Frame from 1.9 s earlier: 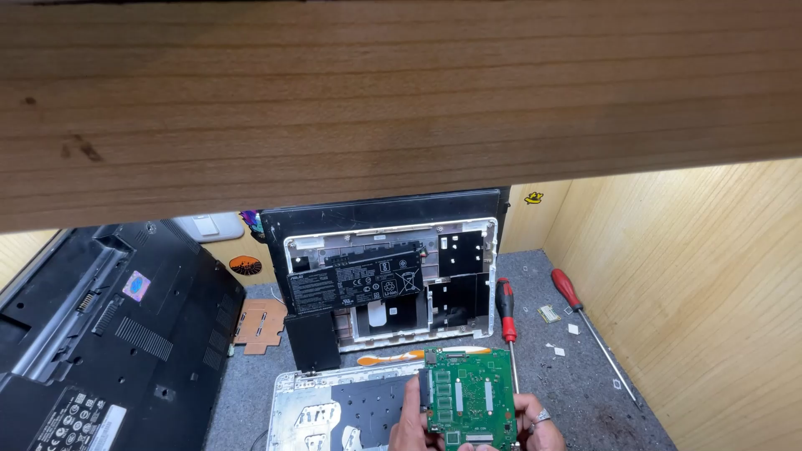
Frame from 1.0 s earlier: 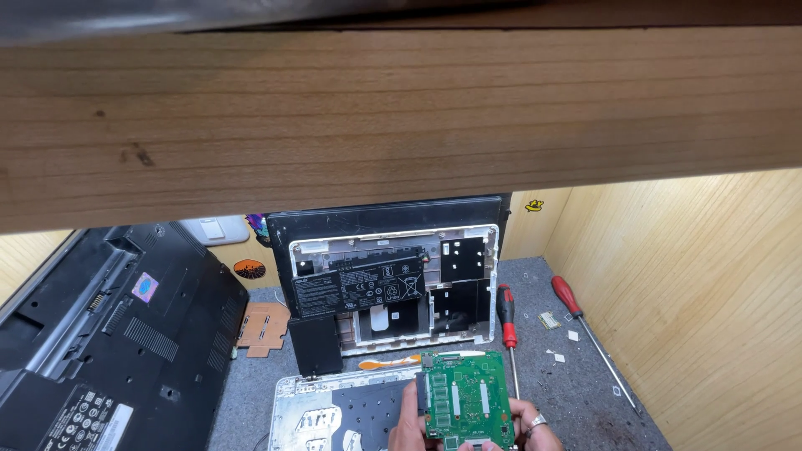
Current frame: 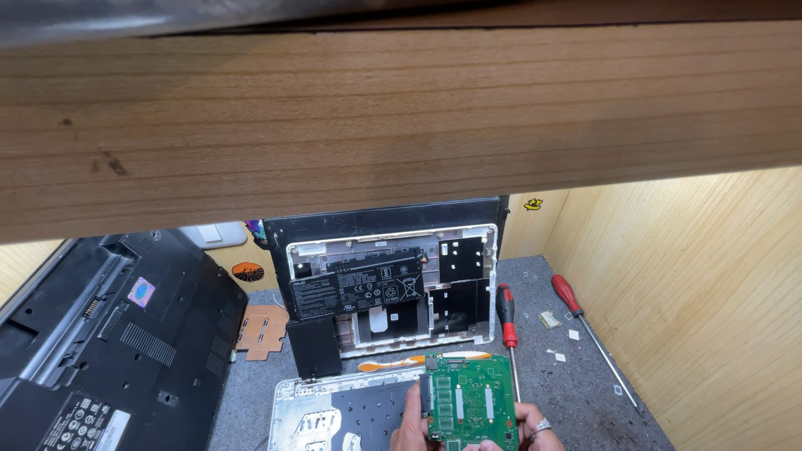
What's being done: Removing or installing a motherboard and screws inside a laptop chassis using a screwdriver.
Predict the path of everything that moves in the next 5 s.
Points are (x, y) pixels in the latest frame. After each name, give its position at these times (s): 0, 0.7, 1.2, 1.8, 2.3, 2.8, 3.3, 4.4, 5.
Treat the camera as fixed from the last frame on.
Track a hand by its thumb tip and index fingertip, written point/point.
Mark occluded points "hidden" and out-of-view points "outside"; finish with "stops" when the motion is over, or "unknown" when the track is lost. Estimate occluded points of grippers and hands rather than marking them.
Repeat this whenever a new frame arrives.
green motherboard: (472, 406) (467, 408) (467, 410) (467, 412) (467, 415) (465, 418) (464, 426) (474, 412) (469, 414)
left hand: (455, 422)/(427, 378) (474, 443)/(401, 359) (474, 446)/(411, 365) (472, 449)/(409, 365) (479, 447)/(433, 377) outside/(437, 382) outside/(434, 382) (456, 435)/(422, 370) (427, 436)/(417, 384)
right hand: (479, 438)/(492, 414) (496, 443)/(502, 389) (500, 444)/(505, 386) (495, 448)/(502, 396) (494, 449)/(499, 396) outside/(498, 398) (488, 450)/(492, 397) (501, 439)/(511, 397) (500, 444)/(519, 390)

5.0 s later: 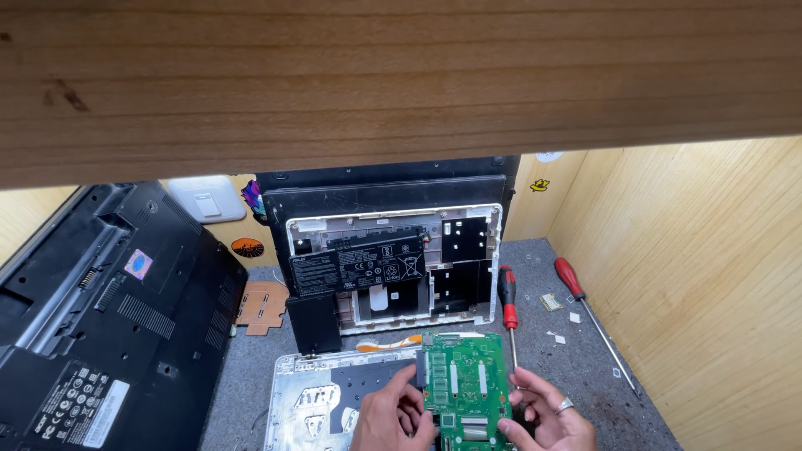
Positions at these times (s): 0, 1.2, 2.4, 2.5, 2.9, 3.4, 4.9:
red and black screwdriver: (511, 324) (511, 324) (511, 324) (511, 324) (511, 324) (511, 324) (576, 290)
left hand: (426, 412)/(417, 362) (426, 429)/(421, 415) outside/(449, 397) outside/(450, 398) outside/(457, 398) outside/(462, 401) outside/(486, 397)
right hand: (498, 422)/(519, 371) (488, 419)/(484, 371) (478, 424)/(475, 373) (478, 427)/(472, 375) (472, 449)/(469, 376) outside/(467, 376) (571, 313)/(561, 314)

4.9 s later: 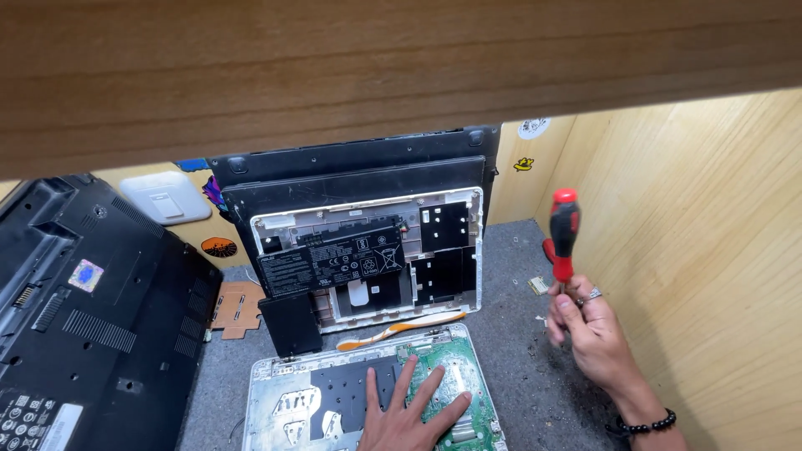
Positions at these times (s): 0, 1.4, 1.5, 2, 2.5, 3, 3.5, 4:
red and black screwdriver: (563, 273) (510, 338) (495, 344) (419, 345) (417, 360) (422, 357) (423, 355) (413, 339)
left hand: outside/(472, 389) outside/(485, 403) outside/(490, 408) (483, 420)/(471, 388) (484, 426)/(469, 388) (486, 423)/(470, 385) (485, 420)/(471, 387) (485, 413)/(467, 385)
right hand: (558, 297)/(548, 298) (490, 356)/(490, 360) (479, 356)/(478, 358) (431, 348)/(430, 345) (430, 352)/(429, 347) (429, 353)/(442, 361) (432, 354)/(427, 353) (422, 345)/(422, 351)

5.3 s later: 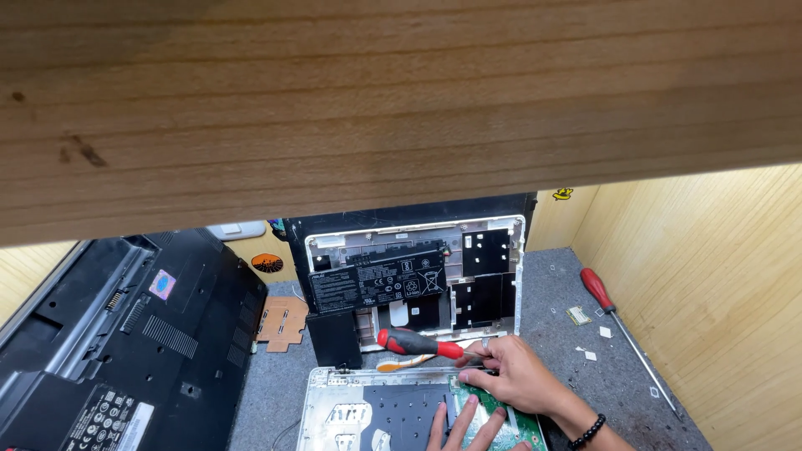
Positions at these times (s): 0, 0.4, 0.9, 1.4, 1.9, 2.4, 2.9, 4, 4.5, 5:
red and black screwdriver: (454, 351) (455, 349) (451, 359) (445, 355) (445, 349) (481, 305) (494, 313) (458, 336) (478, 320) (471, 328)
right hand: (458, 374)/(451, 367) (460, 365)/(457, 372) (461, 370)/(455, 372) (456, 370)/(464, 382) (454, 371)/(461, 378) (489, 331)/(463, 325) (475, 337)/(467, 338) (451, 357)/(458, 361) (470, 348)/(463, 367) (465, 358)/(453, 351)

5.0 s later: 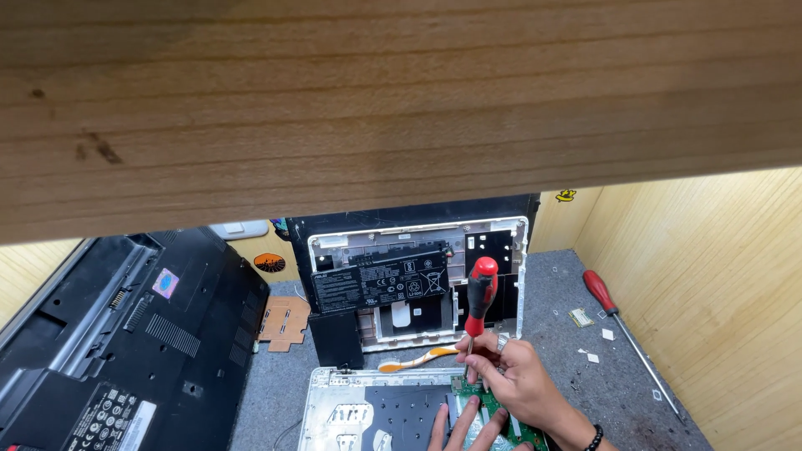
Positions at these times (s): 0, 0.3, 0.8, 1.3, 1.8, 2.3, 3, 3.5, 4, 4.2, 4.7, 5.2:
red and black screwdriver: (474, 328) (476, 327) (475, 332) (489, 330) (493, 345) (489, 324) (485, 327) (482, 329) (479, 319) (486, 324) (487, 328) hidden
left hand: (523, 450)/(506, 414) outside/(505, 411) (502, 326)/(474, 270) (511, 306)/(532, 286) (512, 287)/(540, 292) (527, 284)/(529, 286) (501, 283)/(524, 270) (495, 281)/(518, 274) (517, 305)/(507, 268) (498, 285)/(507, 262) (503, 285)/(513, 263) (497, 269)/(493, 285)
right hand: (467, 358)/(455, 351) (462, 356)/(472, 359) (465, 358)/(475, 369) (473, 365)/(473, 381) (467, 365)/(479, 373) (476, 367)/(475, 385) (468, 357)/(469, 363) (467, 359)/(471, 367) (465, 358)/(475, 370) (463, 360)/(472, 366) (466, 357)/(476, 373) (466, 363)/(506, 381)

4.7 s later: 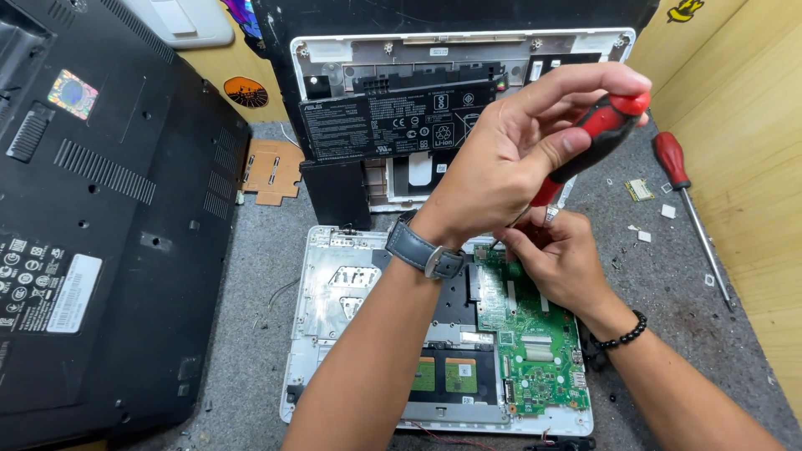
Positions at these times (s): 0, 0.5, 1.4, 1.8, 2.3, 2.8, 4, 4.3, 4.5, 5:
green motherboard: (530, 331) (530, 331) (530, 331) (530, 331) (530, 331) (530, 331) (545, 347) (550, 346) (533, 342) (529, 342)
red and black screwdriver: (543, 195) hidden hidden (536, 194) (525, 189) (537, 194) outside (708, 348) (746, 321) (648, 274)
left hand: (594, 131)/(636, 89) (633, 89)/(613, 120) (673, 46)/(668, 116) (671, 89)/(656, 82) (641, 100)/(623, 76) (666, 95)/(628, 83) (542, 371)/(542, 270) (539, 359)/(556, 277) (553, 363)/(553, 299) (536, 346)/(538, 296)
right hand: (498, 229)/(507, 248) (495, 235)/(543, 260) (515, 246)/(540, 264) (503, 227)/(491, 233) (497, 232)/(497, 245) (494, 235)/(507, 245) (741, 236)/(726, 235) (694, 349)/(674, 338) (698, 316)/(679, 308) (640, 283)/(639, 283)

